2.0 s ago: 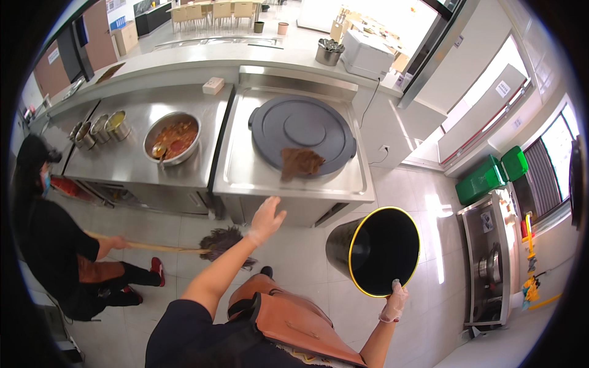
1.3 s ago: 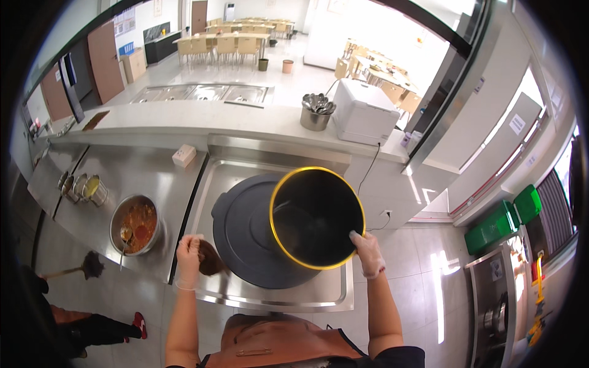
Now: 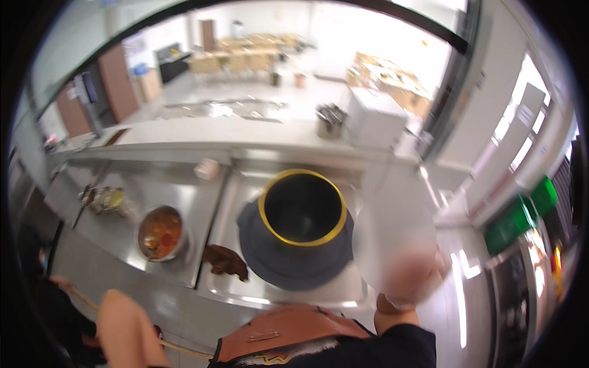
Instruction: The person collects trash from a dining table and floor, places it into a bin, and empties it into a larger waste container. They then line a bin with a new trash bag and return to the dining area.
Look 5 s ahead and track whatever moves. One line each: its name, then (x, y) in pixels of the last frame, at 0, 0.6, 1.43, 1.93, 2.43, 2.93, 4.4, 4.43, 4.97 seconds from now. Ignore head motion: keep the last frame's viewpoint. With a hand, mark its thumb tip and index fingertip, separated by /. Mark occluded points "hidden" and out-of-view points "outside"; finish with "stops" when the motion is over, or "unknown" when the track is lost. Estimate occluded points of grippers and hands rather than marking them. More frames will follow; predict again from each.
blue face mask: hidden hidden (85, 301) (247, 261) (280, 258) (285, 306) outside outside hidden
right hand: (427, 265)/(417, 265) (474, 318)/(460, 328) (302, 272)/(286, 260) (267, 285)/(259, 282) (282, 260)/(283, 239) (289, 301)/(284, 297) outside outside outside

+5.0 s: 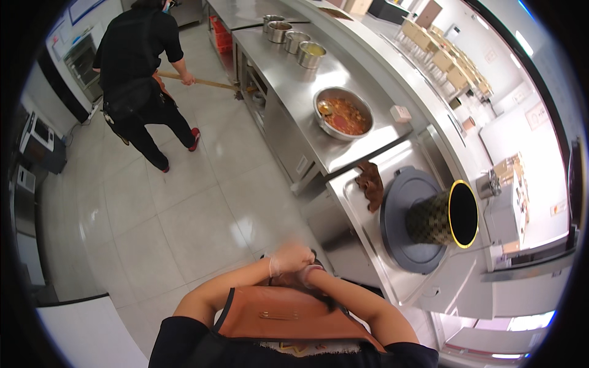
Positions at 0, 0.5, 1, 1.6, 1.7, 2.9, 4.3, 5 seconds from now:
steel sliding cabinet door: (285, 147) (285, 147) (285, 147) (280, 131) (280, 130) (266, 116) stops
steel bowl of food with ladle: (343, 113) (343, 113) (343, 113) (343, 113) (343, 113) (343, 113) (343, 113) (344, 79)
left hand: (308, 261)/(310, 262) (274, 246)/(279, 246) (279, 222)/(283, 227) (251, 225)/(254, 224) (251, 225)/(254, 225) (250, 235)/(254, 234) (268, 168)/(271, 167) (262, 143)/(265, 144)
right hand: (287, 273)/(284, 272) (304, 193)/(305, 197) (295, 190)/(296, 186) (286, 148)/(286, 147) (286, 147)/(286, 146) (306, 149)/(311, 144) (342, 152)/(337, 155) (345, 102)/(337, 105)

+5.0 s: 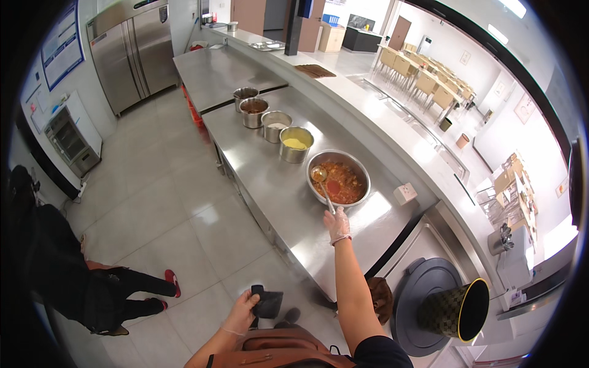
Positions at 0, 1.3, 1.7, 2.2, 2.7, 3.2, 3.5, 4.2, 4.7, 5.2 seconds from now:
roll of black trash bags: (261, 301) (326, 333) (376, 349) (423, 362) (410, 341) (352, 252) stops
black trash bag: hidden (386, 358) outside outside outside (433, 366) (476, 345) outside outside outside
left hand: (258, 295)/(261, 291) (327, 329)/(338, 322) (375, 338)/(384, 333) (425, 349)/(426, 348) (410, 346)/(411, 337) (353, 247)/(346, 231) (435, 318)/(442, 300) (443, 346)/(443, 345) (465, 367)/(457, 367) (470, 358)/(470, 357)
right hand: (342, 208)/(334, 209) (443, 359)/(444, 358) outside outside/(440, 355) outside (454, 361)/(453, 359) (483, 346)/(488, 346) unknown

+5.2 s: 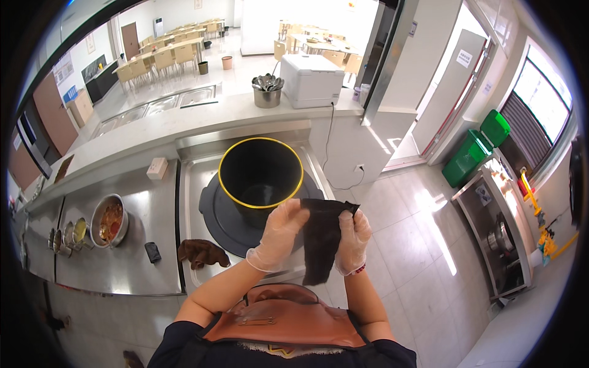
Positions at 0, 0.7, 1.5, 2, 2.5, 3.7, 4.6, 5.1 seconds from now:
black trash bag: (322, 235) (323, 230) (322, 257) (329, 232) (328, 237) (339, 223) (351, 237) (380, 227)
left hand: (308, 212)/(308, 211) (310, 218)/(311, 219) (322, 230)/(322, 229) (312, 224)/(310, 223) (322, 246)/(329, 230) (281, 233)/(299, 225) (276, 237)/(284, 239) (318, 233)/(324, 232)
right hand: (340, 215)/(338, 212) (336, 227)/(344, 225) (324, 244)/(333, 245) (352, 225)/(350, 227) (353, 228)/(352, 232) (405, 206)/(406, 212) (444, 210)/(436, 211) (400, 222)/(398, 223)

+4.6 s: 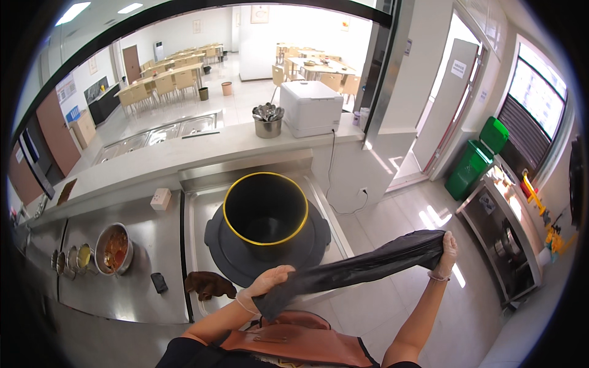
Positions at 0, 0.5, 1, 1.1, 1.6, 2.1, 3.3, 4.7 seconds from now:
black trash bag: (359, 268) (387, 255) (347, 284) (347, 284) (335, 282) (329, 283) (322, 284) (346, 285)
left hand: (285, 273)/(293, 274) (327, 267)/(332, 266) (347, 269)/(348, 269) (344, 272)/(344, 270) (331, 273)/(332, 272) (326, 272)/(327, 273) (318, 274)/(319, 274) (322, 262)/(327, 256)
right hand: (449, 232)/(442, 233) (407, 250)/(405, 250) (360, 266)/(358, 269) (356, 267)/(354, 271) (343, 270)/(343, 273) (344, 267)/(340, 273) (332, 276)/(331, 280) (396, 279)/(393, 278)

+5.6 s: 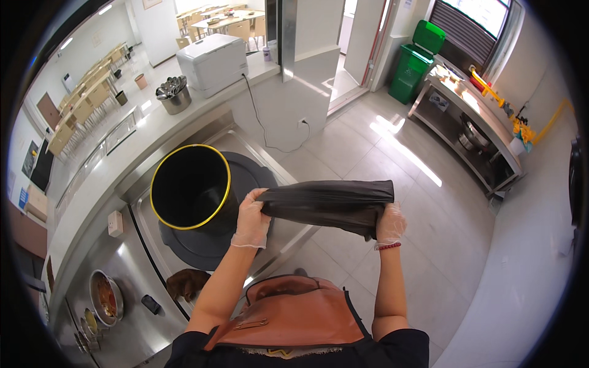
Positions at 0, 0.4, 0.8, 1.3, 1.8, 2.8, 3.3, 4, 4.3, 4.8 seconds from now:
black trash bag: (327, 204) (364, 231) (359, 238) (397, 187) (416, 190) (198, 135) (140, 160) (198, 176) (206, 190) (191, 173)
left hand: (264, 198)/(268, 192) (306, 239)/(318, 232) (311, 233)/(316, 232) (359, 159)/(369, 148) (368, 170)/(366, 169) (130, 162)/(104, 126) (84, 175)/(70, 151) (196, 190)/(191, 176) (199, 201)/(199, 198) (156, 192)/(153, 174)
right hand: (388, 209)/(386, 208) (403, 223)/(400, 220) (395, 249)/(398, 252) (438, 212)/(439, 214) (460, 216)/(456, 221) (282, 95)/(278, 70) (179, 98)/(176, 91) (206, 178)/(203, 176) (209, 192)/(210, 187) (212, 144)/(208, 133)

